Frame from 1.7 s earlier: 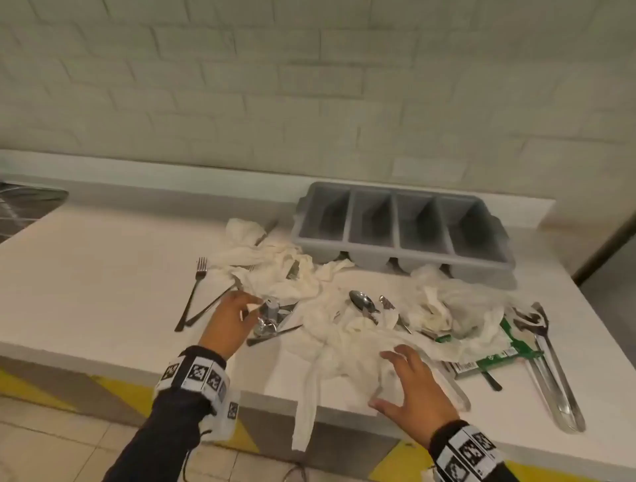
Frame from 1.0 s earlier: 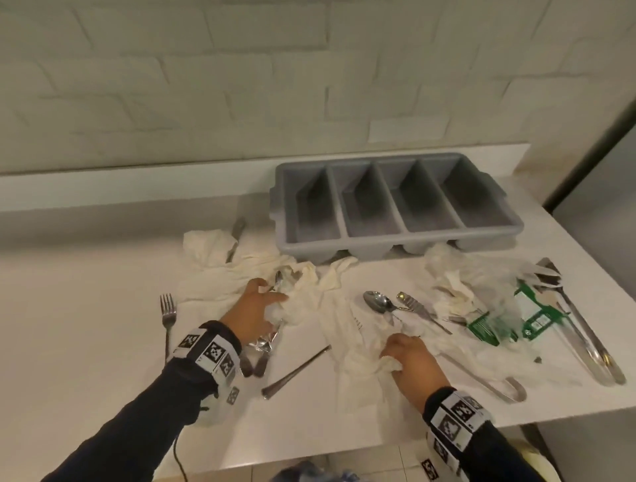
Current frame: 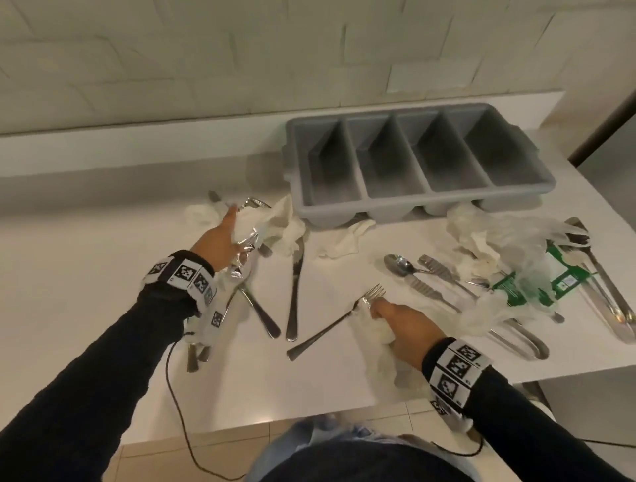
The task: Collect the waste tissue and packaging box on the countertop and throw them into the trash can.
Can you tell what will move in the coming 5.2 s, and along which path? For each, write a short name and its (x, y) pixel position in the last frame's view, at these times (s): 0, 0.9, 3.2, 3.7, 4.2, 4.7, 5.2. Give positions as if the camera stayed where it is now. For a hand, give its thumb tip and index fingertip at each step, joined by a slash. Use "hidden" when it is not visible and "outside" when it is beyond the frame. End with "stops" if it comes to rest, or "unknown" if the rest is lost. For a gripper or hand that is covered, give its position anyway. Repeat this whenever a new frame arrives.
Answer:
white tissue with silver foil wrapper: (255, 231) outside (528, 422) stops
large crumpled white tissue: (378, 343) outside (516, 452) stops
clear plastic bag with tissue: (497, 253) (497, 253) (497, 253) (497, 253) (497, 253) (511, 260) (409, 208)
green packaging box: (542, 280) (542, 280) (542, 280) (542, 280) (542, 284) (543, 287) (501, 237)
left hand: (246, 246)/(233, 202) outside unknown
right hand: (388, 336)/(369, 314) outside unknown

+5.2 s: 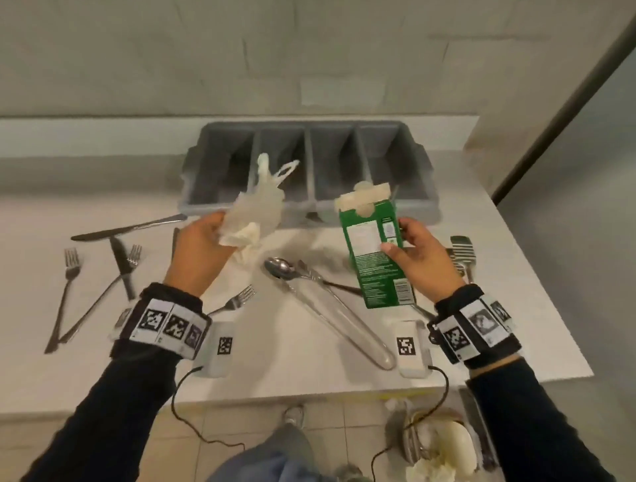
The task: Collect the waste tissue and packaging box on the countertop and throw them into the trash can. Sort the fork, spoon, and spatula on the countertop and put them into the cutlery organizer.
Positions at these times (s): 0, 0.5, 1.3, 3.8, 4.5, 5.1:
clear plastic bag with tissue: (254, 211) (79, 262) (420, 373) hidden hidden hidden
green packaging box: (376, 248) (239, 269) outside (428, 439) stops
single metal fork: (221, 308) (221, 308) (221, 308) (221, 308) (211, 316) (176, 256)
slim metal tongs: (343, 318) (343, 318) (343, 318) (343, 318) (321, 301) (284, 165)
left hand: (244, 236)/(238, 222) (79, 293)/(75, 290) (402, 413)/(408, 368) unknown
right hand: (380, 245)/(381, 221) (210, 261)/(227, 253) outside unknown

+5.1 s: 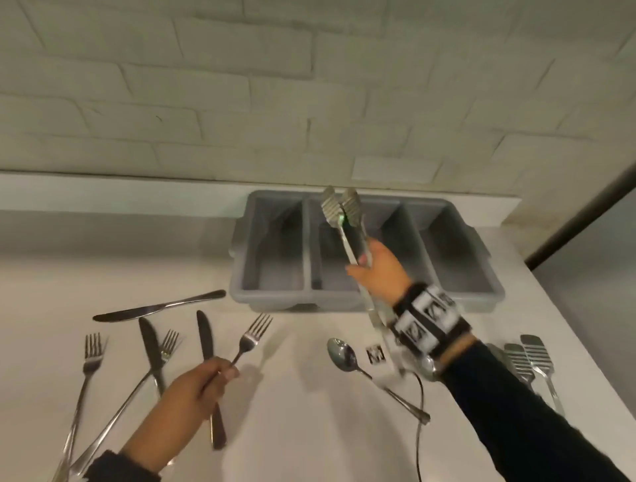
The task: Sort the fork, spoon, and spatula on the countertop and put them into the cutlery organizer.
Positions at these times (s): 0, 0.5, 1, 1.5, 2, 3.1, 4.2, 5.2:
single metal fork: (235, 360) (271, 237) (274, 248) (276, 258) stops
slim metal tongs: (360, 258) (324, 251) (331, 249) stops
metal spoon: (376, 380) (376, 380) (376, 380) (373, 382) (319, 396) (387, 251) stops
metal spoon: (429, 368) (429, 368) (429, 368) (444, 383) (399, 238) hidden (378, 253) (378, 253)
metal spoon: (527, 408) (527, 408) (527, 408) (527, 408) (527, 408) (527, 408) (442, 360) hidden
slotted metal spatula tongs: (542, 378) (542, 378) (542, 378) (542, 378) (542, 378) (549, 411) (494, 257) (431, 249)
left hand: (234, 372)/(241, 385) (274, 251)/(278, 241) (297, 250)/(287, 250) (395, 401)/(393, 402) (329, 423)/(321, 386) (401, 259)/(393, 262) (428, 371)/(443, 375) unknown
right hand: (345, 265)/(350, 253) (324, 255)/(332, 258) (415, 327)/(418, 321) (452, 387)/(453, 383) (398, 229)/(396, 234) (536, 409)/(559, 381) (501, 266)/(501, 244) unknown

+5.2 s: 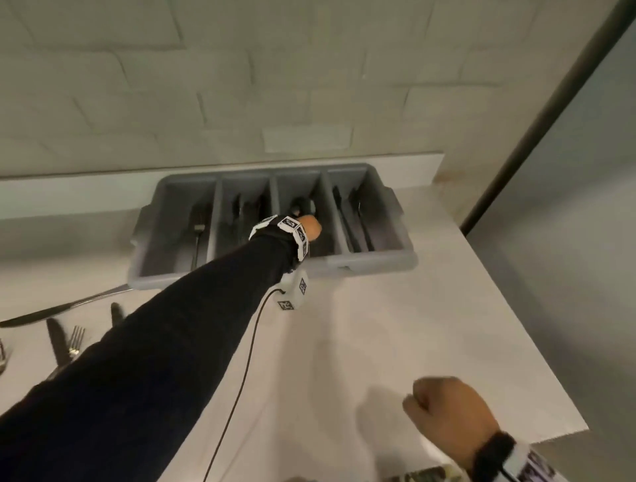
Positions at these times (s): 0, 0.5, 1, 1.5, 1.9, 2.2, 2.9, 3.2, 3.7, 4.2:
pair of metal forks: (68, 356) (68, 356) (36, 372) (2, 390) outside outside outside outside (186, 210) (196, 227)
bunch of table knives: (75, 320) (75, 320) (75, 320) (75, 320) (68, 362) (90, 334) (76, 326) (142, 284) (328, 224) (373, 149)

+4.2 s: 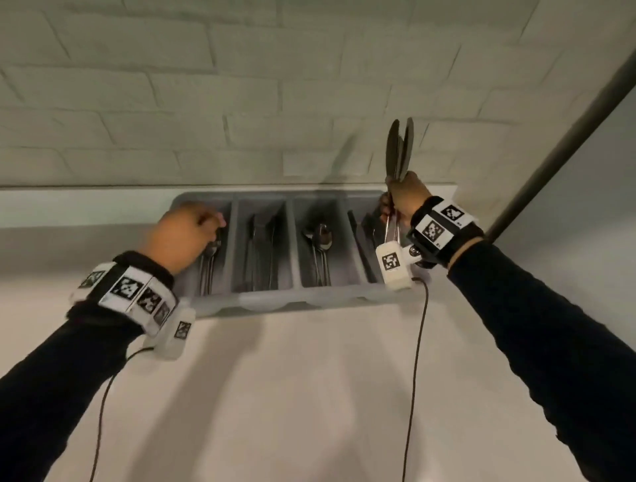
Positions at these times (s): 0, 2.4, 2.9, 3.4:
slotted metal spatula tongs: (363, 244) (281, 246) stops
bunch of table knives: (396, 181) (387, 199) (372, 228) hidden
left hand: (218, 215)/(225, 225) (279, 277)/(278, 260) (267, 277)/(264, 275) (271, 270)/(277, 255)
right hand: (389, 178)/(387, 184) (382, 197)/(379, 203) (372, 247)/(371, 248) unknown

